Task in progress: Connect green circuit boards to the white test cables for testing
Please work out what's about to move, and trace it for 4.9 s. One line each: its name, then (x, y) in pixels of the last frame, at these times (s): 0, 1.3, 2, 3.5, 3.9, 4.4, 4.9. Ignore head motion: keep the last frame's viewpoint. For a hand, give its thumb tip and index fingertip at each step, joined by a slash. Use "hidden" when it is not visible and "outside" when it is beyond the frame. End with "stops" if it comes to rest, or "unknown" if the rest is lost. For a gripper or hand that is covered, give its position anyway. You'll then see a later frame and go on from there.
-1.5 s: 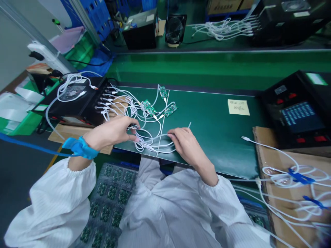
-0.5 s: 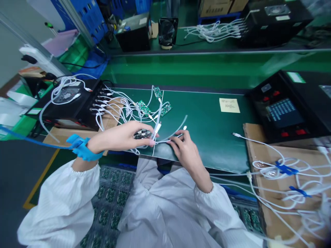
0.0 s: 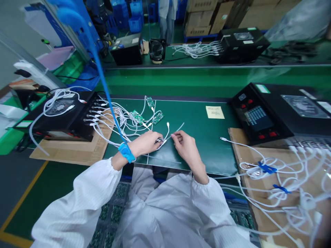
green circuit board: (159, 140) (161, 137) (146, 117) (146, 116) (147, 118) stops
green circuit board: (158, 141) (159, 139) (134, 112) (134, 118) (136, 120) stops
white test cable with plug: (162, 143) (165, 134) (152, 149) (151, 149) stops
grey-white test cable: (173, 134) (171, 117) (163, 124) (166, 129) (169, 132) (167, 128) (159, 127)
left hand: (162, 143)/(163, 147) (162, 142)/(167, 133) (145, 106)/(142, 107) (152, 111)/(144, 112) (153, 113)/(147, 117) (152, 113)/(146, 118) (150, 115)/(144, 119)
right hand: (172, 134)/(172, 137) (167, 122)/(169, 120) (159, 127)/(157, 129) (157, 127)/(155, 127) (159, 128)/(157, 128) (157, 129)/(155, 131) (157, 132)/(158, 140)

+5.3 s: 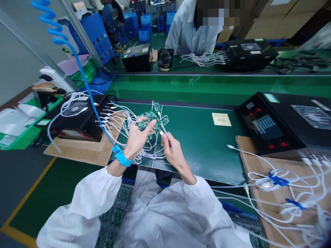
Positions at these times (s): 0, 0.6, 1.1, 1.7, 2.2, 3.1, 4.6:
green circuit board: (153, 123) (153, 119) (154, 117) (161, 123) (159, 121) (168, 117) (165, 123)
grey-white test cable: (165, 132) (176, 139) (175, 134) (158, 135) (155, 138) (156, 134) (156, 134)
left hand: (158, 120)/(152, 124) (158, 118)/(153, 124) (157, 114)/(151, 112) (161, 117)/(154, 121) (161, 116)/(154, 123) (159, 115)/(157, 114) (160, 115)/(161, 115)
right hand: (163, 135)/(163, 143) (178, 130)/(170, 129) (178, 124)/(178, 119) (167, 120)/(159, 132) (169, 120)/(156, 132) (166, 119)/(167, 114) (163, 126)/(160, 114)

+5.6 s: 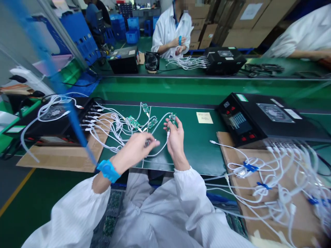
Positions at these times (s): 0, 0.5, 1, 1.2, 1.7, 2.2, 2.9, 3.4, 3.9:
green circuit board: (173, 121) (172, 123) (170, 122) (168, 125) stops
green circuit board: (148, 143) hidden hidden hidden (121, 152) (122, 142) (125, 127) (124, 126) (122, 127)
white test cable with plug: (157, 153) (152, 148) (151, 147) (150, 149) (163, 146) stops
grey-white test cable: (157, 125) (155, 131) (155, 127) (154, 132) (157, 131) stops
white test cable with plug: (140, 149) (137, 156) (140, 155) (137, 157) (137, 158) (136, 154) (132, 156) (132, 160) (131, 160)
left hand: (159, 143)/(155, 145) (140, 164)/(150, 153) (144, 162)/(150, 160) (143, 162)/(149, 161) (138, 152)/(137, 150) (132, 130)/(125, 131) (116, 102)/(125, 116) (120, 110)/(125, 115) (120, 107)/(120, 122)
right hand: (168, 121)/(172, 115) (166, 124)/(174, 119) (165, 130)/(174, 118) (166, 129)/(171, 120) (152, 154)/(152, 144) (141, 141)/(142, 136) (138, 140)/(133, 144) (137, 139)/(132, 143) (136, 141)/(132, 147)

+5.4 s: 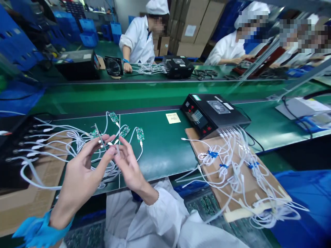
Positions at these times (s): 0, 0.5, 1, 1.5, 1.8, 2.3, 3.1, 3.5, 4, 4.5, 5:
green circuit board: (100, 138) (121, 147) (132, 147) (136, 146) (132, 145) (137, 143) (121, 158) (120, 159) (111, 161) (108, 162) (107, 162)
white test cable with plug: (111, 169) (111, 171) (110, 174) (104, 178) (106, 175) (106, 174) (106, 178) (107, 177) (104, 179) stops
grey-white test cable: (117, 141) (120, 130) (118, 146) (108, 147) (117, 158) (120, 163) (109, 154) (109, 156) stops
left hand: (114, 150)/(109, 137) (128, 157)/(121, 144) (119, 151)/(117, 148) (102, 145)/(99, 144) (117, 156)/(117, 149) (119, 168)/(124, 163) (104, 156)/(109, 152) (107, 156)/(110, 153) (100, 158)/(105, 157) (100, 159)/(103, 159) (102, 161)/(105, 158)
right hand: (114, 155)/(117, 137) (122, 139)/(115, 129) (142, 138)/(128, 130) (149, 135)/(135, 120) (143, 135)/(134, 122) (153, 132)/(140, 118) (126, 149)/(108, 138) (124, 151)/(108, 139) (114, 165)/(107, 142) (109, 171)/(105, 144) (109, 171)/(103, 144)

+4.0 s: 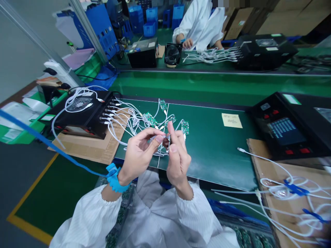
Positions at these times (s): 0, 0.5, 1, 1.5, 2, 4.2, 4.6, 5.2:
green circuit board: (170, 142) (169, 142) (168, 142) (165, 147) (164, 146) (185, 139) stops
white test cable with plug: (158, 154) (157, 154) (157, 154) (153, 154) (154, 153) (169, 153) stops
grey-white test cable: (155, 138) (156, 138) (155, 139) (153, 141) (153, 143) (167, 143) (167, 143) hidden
left hand: (165, 136)/(165, 136) (164, 137)/(165, 137) (163, 139)/(166, 138) (162, 140)/(163, 138) (160, 142)/(163, 142) (110, 133)/(93, 127) (114, 132)/(100, 129) (128, 136)/(128, 136)
right hand: (170, 146)/(172, 124) (167, 150)/(172, 125) (166, 149)/(171, 125) (158, 154)/(166, 126) (164, 154)/(169, 126) (189, 142)/(195, 134) (198, 142)/(194, 142) (191, 152)/(189, 153)

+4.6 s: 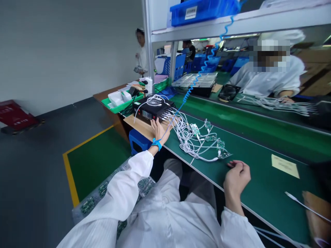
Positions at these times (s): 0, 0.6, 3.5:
left hand: (169, 125)/(160, 120) (174, 133)/(173, 134) (181, 133)/(177, 137)
right hand: (238, 161)/(233, 161) (228, 166)/(226, 167) (135, 189)/(137, 189)

